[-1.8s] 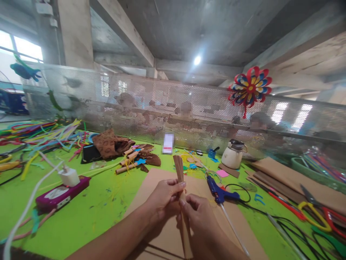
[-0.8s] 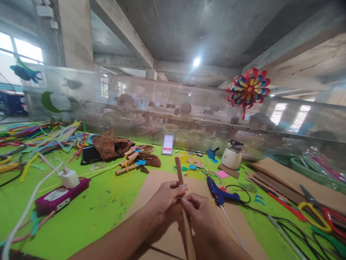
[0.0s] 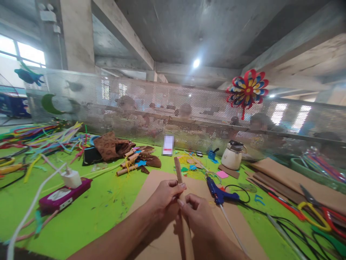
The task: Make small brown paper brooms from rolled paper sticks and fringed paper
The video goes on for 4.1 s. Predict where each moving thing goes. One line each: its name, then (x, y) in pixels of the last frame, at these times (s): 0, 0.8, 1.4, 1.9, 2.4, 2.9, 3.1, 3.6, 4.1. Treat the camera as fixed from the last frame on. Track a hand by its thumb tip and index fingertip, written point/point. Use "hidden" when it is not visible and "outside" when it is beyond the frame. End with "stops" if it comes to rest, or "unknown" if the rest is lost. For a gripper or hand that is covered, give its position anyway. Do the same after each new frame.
brown paper broom with fringed head: (183, 205) (178, 200) (176, 196) (175, 199) (172, 194) (172, 192) (178, 193) (186, 178) (190, 178)
thin yellow string: hidden (157, 255) (166, 254) (204, 201) (173, 231) (172, 244) (176, 251) (172, 175) (173, 210)
left hand: (188, 187)/(183, 191) (189, 183)/(187, 188) (182, 175)/(185, 181) (178, 174)/(184, 181) (172, 171)/(178, 174) (174, 169)/(176, 173) (181, 174)/(183, 184) (167, 162)/(170, 173) (157, 159)/(148, 159)
right hand: (178, 199)/(180, 208) (211, 173)/(211, 163) (190, 189)/(184, 186) (210, 178)/(203, 180) (178, 219)/(176, 227) (176, 216)/(172, 213) (174, 207)/(173, 204) (189, 195)/(187, 202) (193, 191)/(192, 200)

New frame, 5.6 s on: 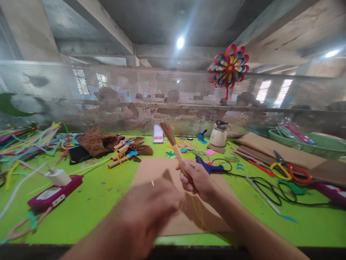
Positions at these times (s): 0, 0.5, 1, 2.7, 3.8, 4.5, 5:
brown paper broom with fringed head: (179, 157) (162, 170) (164, 180) hidden (161, 186) (159, 183) (160, 186)
thin yellow string: (198, 208) (192, 204) (195, 203) (204, 181) (183, 188) (206, 185) (205, 185)
left hand: (178, 213)/(192, 209) (174, 180)/(174, 186) unknown
right hand: (182, 161)/(180, 170) (176, 179)/(179, 190) (176, 186)/(185, 196) (218, 178)/(219, 185) (198, 189)/(191, 180) (230, 163)/(231, 171) (261, 162)/(264, 169)

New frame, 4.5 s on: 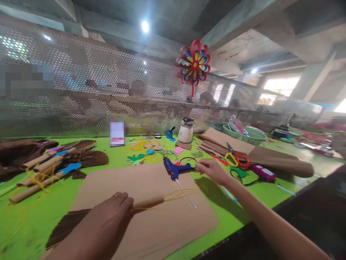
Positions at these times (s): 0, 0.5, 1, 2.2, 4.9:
right hand: (196, 165)/(197, 172) (220, 159)/(222, 164) (220, 162)/(222, 161) unknown

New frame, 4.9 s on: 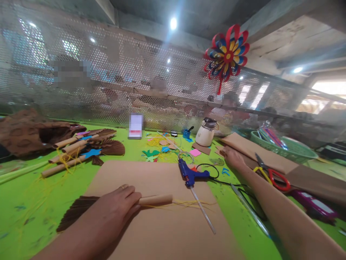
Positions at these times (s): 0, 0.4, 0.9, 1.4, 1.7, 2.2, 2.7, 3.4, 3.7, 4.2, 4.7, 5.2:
brown paper broom with fringed head: (119, 205) (121, 205) (121, 204) (111, 210) (111, 207) (116, 214) (115, 217) (114, 224) (115, 221) (118, 217) (117, 220) (117, 222)
thin yellow string: (185, 203) (185, 206) (182, 210) hidden hidden hidden hidden (169, 220) stops
small brown paper sheet: (227, 150) (230, 147) (242, 171) outside outside outside outside outside outside outside outside outside
left hand: (142, 206)/(138, 211) (141, 203)/(138, 210) (140, 203)/(140, 207) (137, 214)/(140, 214) (138, 214)/(144, 196) (134, 228)/(144, 229) (137, 255)/(142, 246) outside (152, 245)/(148, 246) (152, 239)/(148, 251) outside/(158, 224) outside/(158, 225)
right hand: (223, 156)/(224, 152) (231, 145)/(233, 142) (253, 149)/(250, 150) (177, 189)/(180, 190) (157, 200)/(162, 205) (155, 214)/(151, 219) (160, 215)/(160, 221) outside (174, 256)/outside (171, 257)/outside outside outside

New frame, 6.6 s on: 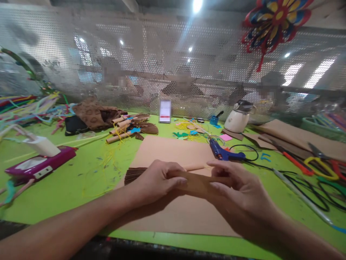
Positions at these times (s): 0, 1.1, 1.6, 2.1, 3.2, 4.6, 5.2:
small brown paper sheet: (200, 186) (199, 189) (197, 187) (196, 186) (202, 157) (196, 154) (195, 154)
left hand: (185, 182)/(189, 182) (180, 184)/(186, 180) (181, 183)/(184, 182) (181, 182)/(186, 182) (193, 156)/(188, 167) (193, 149)/(194, 157) (194, 147)/(197, 159)
right hand: (211, 183)/(207, 170) (212, 184)/(226, 204) (212, 181)/(220, 201) (204, 179)/(202, 188) (218, 139)/(213, 139) (187, 174)/(188, 187) (190, 168)/(197, 180)

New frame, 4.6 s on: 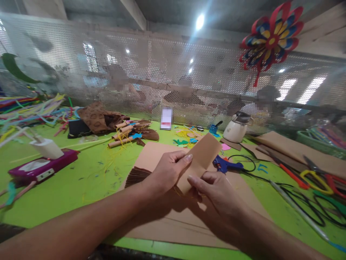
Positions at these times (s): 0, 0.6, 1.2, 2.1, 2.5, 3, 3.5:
small brown paper sheet: (198, 163) (196, 163) (198, 167) (198, 167) (199, 169) (203, 174) (198, 168)
left hand: (195, 157)/(196, 165) (196, 156)/(199, 167) (198, 162)/(199, 168) (198, 162)/(203, 171) (199, 165)/(205, 168) (197, 170)/(190, 182) (197, 167)/(195, 170)
right hand: (188, 182)/(189, 195) (192, 176)/(198, 188) (211, 158)/(210, 167) (215, 158)/(212, 171) (216, 160)/(213, 174) (218, 166)/(217, 174) (217, 159)/(224, 178)

